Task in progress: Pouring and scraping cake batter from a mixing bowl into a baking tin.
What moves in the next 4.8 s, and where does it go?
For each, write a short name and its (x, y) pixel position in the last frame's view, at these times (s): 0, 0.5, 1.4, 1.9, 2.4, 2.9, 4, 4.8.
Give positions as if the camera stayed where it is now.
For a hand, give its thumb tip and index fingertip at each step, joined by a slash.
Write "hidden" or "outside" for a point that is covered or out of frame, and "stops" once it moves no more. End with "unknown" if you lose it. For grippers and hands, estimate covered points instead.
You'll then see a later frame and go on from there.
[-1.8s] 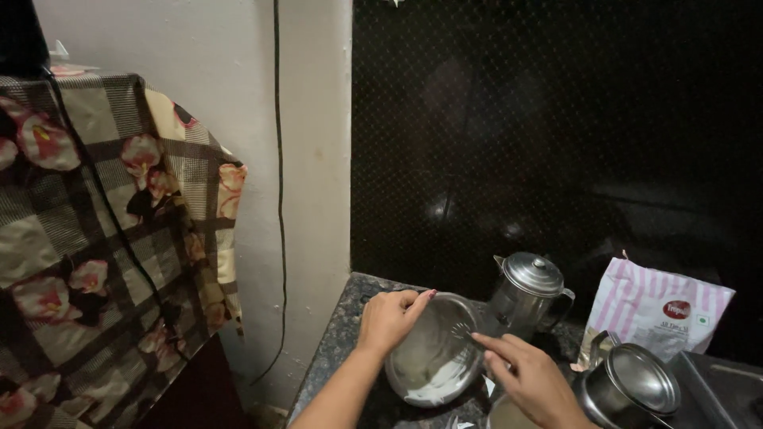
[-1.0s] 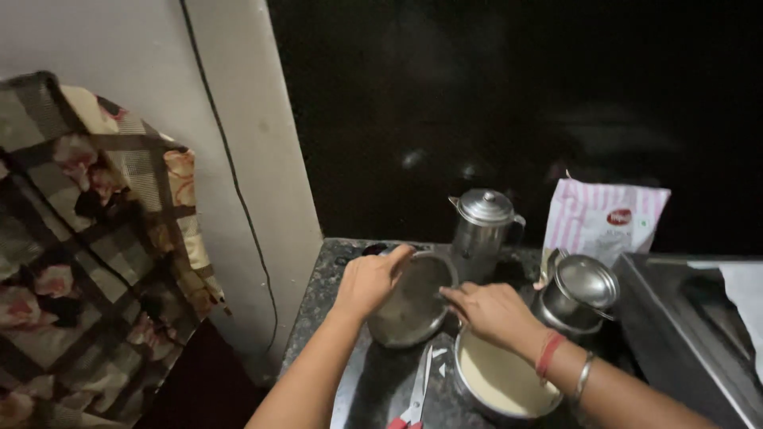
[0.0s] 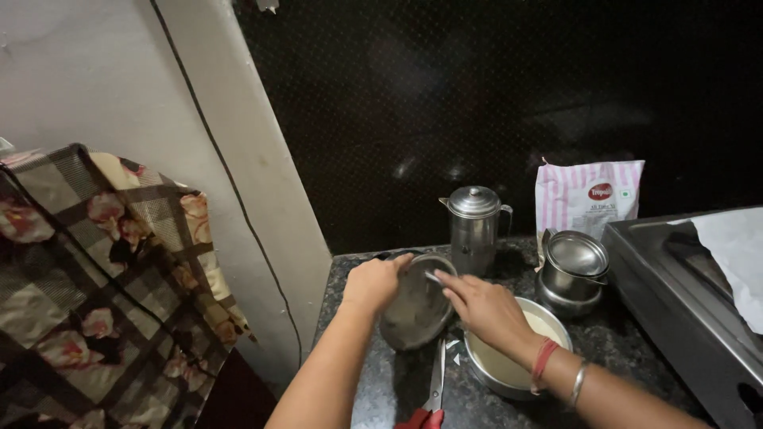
steel mixing bowl: (417, 303) (417, 305) (417, 305) (414, 305) (409, 306) (399, 304) stops
small steel whisk: (434, 279) (417, 296) (421, 285) (421, 292) (411, 285) (417, 289) (417, 299) (431, 293)
left hand: (394, 270)/(410, 256) (391, 282)/(407, 259) (391, 275)/(407, 259) (390, 273)/(406, 257) (380, 277)/(399, 260) (373, 277)/(392, 258) (366, 274)/(385, 256) (365, 269)/(381, 252)
right hand: (445, 296)/(437, 277) (433, 321)/(413, 294) (452, 311)/(423, 293) (431, 307)/(419, 292) (444, 312)/(407, 281) (452, 297)/(413, 283) (450, 293)/(409, 287) (460, 304)/(433, 283)

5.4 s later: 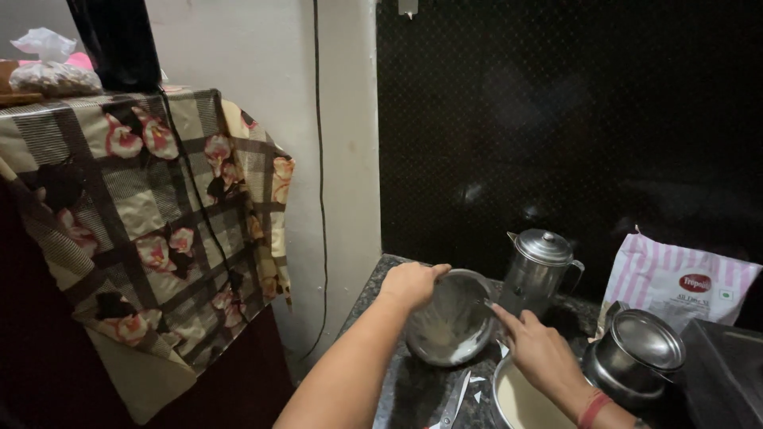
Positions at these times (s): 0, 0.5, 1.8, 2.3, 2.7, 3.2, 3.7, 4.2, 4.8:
small steel whisk: (490, 305) (489, 309) (453, 338) (460, 300) (450, 312) (468, 296) (463, 298) (477, 315) (480, 312)
right hand: (505, 340)/(491, 307) (506, 337)/(492, 302) (474, 372)/(453, 335) (489, 336)/(457, 298) (484, 340)/(448, 304) (500, 325)/(469, 288) (489, 333)/(464, 294) (500, 344)/(477, 308) (496, 336)/(479, 305)

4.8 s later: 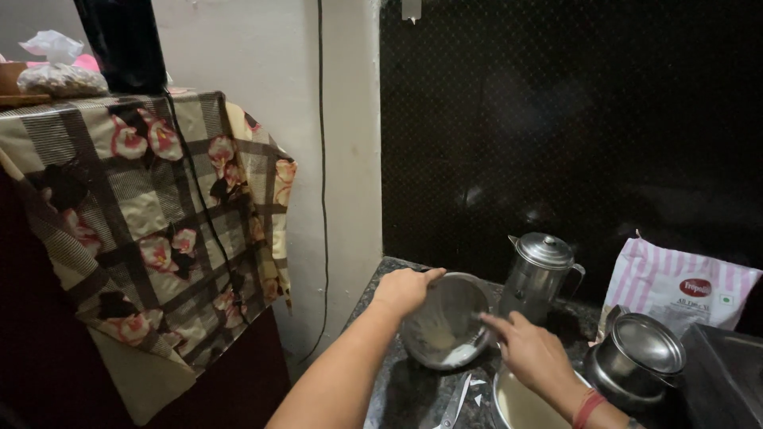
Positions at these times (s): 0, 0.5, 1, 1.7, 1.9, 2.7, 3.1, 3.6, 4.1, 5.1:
steel mixing bowl: (448, 321) (450, 323) (454, 324) (453, 325) (454, 325) (450, 324) (452, 324) (449, 324) (455, 327) (589, 316)
small steel whisk: (482, 317) (467, 302) (452, 312) (463, 306) (468, 324) (479, 312) (496, 311) (484, 342) (507, 323) (635, 322)
left hand: (421, 282)/(443, 271) (423, 282)/(445, 273) (435, 288)/(454, 275) (434, 284)/(453, 276) (432, 284)/(452, 275) (427, 283)/(448, 272) (430, 282)/(450, 272) (428, 284)/(448, 272) (434, 294)/(451, 271) (570, 319)/(614, 274)
right hand: (498, 342)/(481, 311) (490, 338)/(467, 301) (481, 344)/(450, 306) (491, 340)/(461, 302) (495, 343)/(471, 318) (508, 341)/(483, 307) (522, 342)/(497, 307) (500, 348)/(491, 332) (527, 333)/(517, 317) (670, 358)/(645, 313)

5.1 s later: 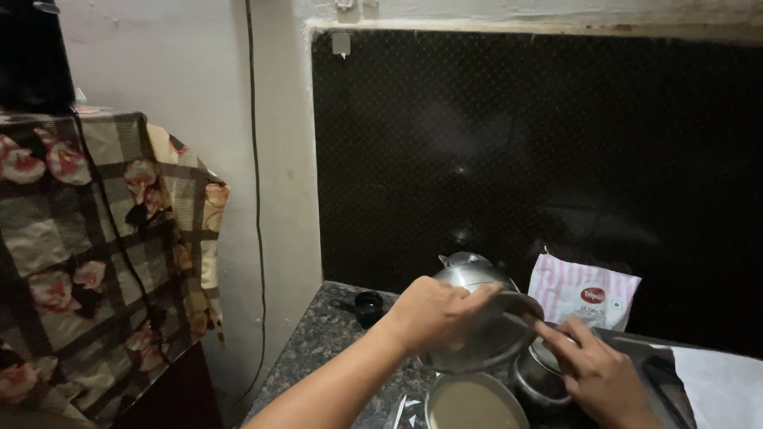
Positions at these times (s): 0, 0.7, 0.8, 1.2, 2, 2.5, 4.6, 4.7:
steel mixing bowl: (477, 319) (510, 314) (512, 316) (505, 307) (513, 302) (508, 300) (485, 318) (481, 314)
small steel whisk: (525, 323) (535, 346) (540, 341) (532, 346) (539, 342) (552, 340) (547, 330) (540, 328)
left hand: (463, 323)/(495, 281) (502, 326)/(531, 284) (502, 327)/(531, 288) (504, 320)/(531, 285) (521, 328)/(547, 285) (505, 314)/(542, 284) (500, 324)/(528, 291) (490, 326)/(520, 288)
right hand: (552, 352)/(531, 315) (577, 376)/(562, 353) (576, 372)/(564, 355) (573, 372)/(557, 348) (565, 363)/(555, 337) (569, 358)/(567, 332) (559, 334)/(549, 327) (546, 329)/(540, 321)

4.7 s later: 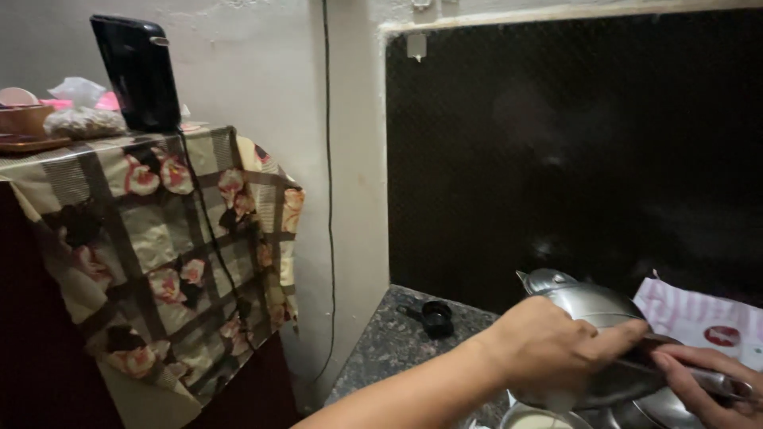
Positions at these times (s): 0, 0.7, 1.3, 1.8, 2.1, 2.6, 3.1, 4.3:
small steel whisk: (653, 365) (641, 371) (627, 390) (614, 397) (617, 376) (635, 378) stops
left hand: (597, 361)/(640, 321) (586, 360)/(623, 313) (585, 353)/(625, 315) (584, 350)/(625, 312) (597, 358)/(637, 316) (610, 370)/(633, 319) (598, 361)/(632, 320) (593, 357)/(635, 320)
right hand: (663, 366)/(653, 355) (666, 391)/(664, 369) (657, 417)/(652, 387) (651, 421)/(638, 397) (651, 412)/(637, 382) (678, 418)/(661, 388) (670, 421)/(655, 395) (674, 401)/(660, 378)

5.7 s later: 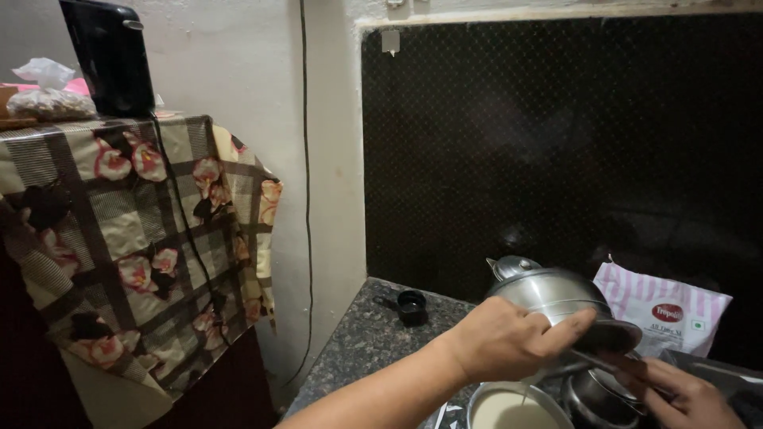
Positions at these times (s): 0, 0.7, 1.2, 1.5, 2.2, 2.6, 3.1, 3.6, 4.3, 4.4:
steel mixing bowl: (558, 324) (551, 323) (540, 331) (537, 331) (542, 324) (553, 330) stops
small steel whisk: (600, 363) (593, 369) (597, 356) (587, 368) (589, 374) (602, 385) (604, 386) stops
left hand: (549, 340)/(593, 308) (547, 333)/(582, 299) (534, 330)/(553, 289) (530, 324)/(549, 282) (536, 332)/(569, 300) (549, 346)/(583, 311) (557, 351)/(591, 319) (558, 355)/(592, 322) (557, 349)/(594, 319) (555, 345)/(592, 318)
right hand: (633, 384)/(623, 367) (633, 394)/(621, 373) (609, 365)/(609, 352) (620, 391)/(611, 371) (626, 397)/(620, 380) (640, 400)/(629, 390) (644, 401)/(635, 389) stops

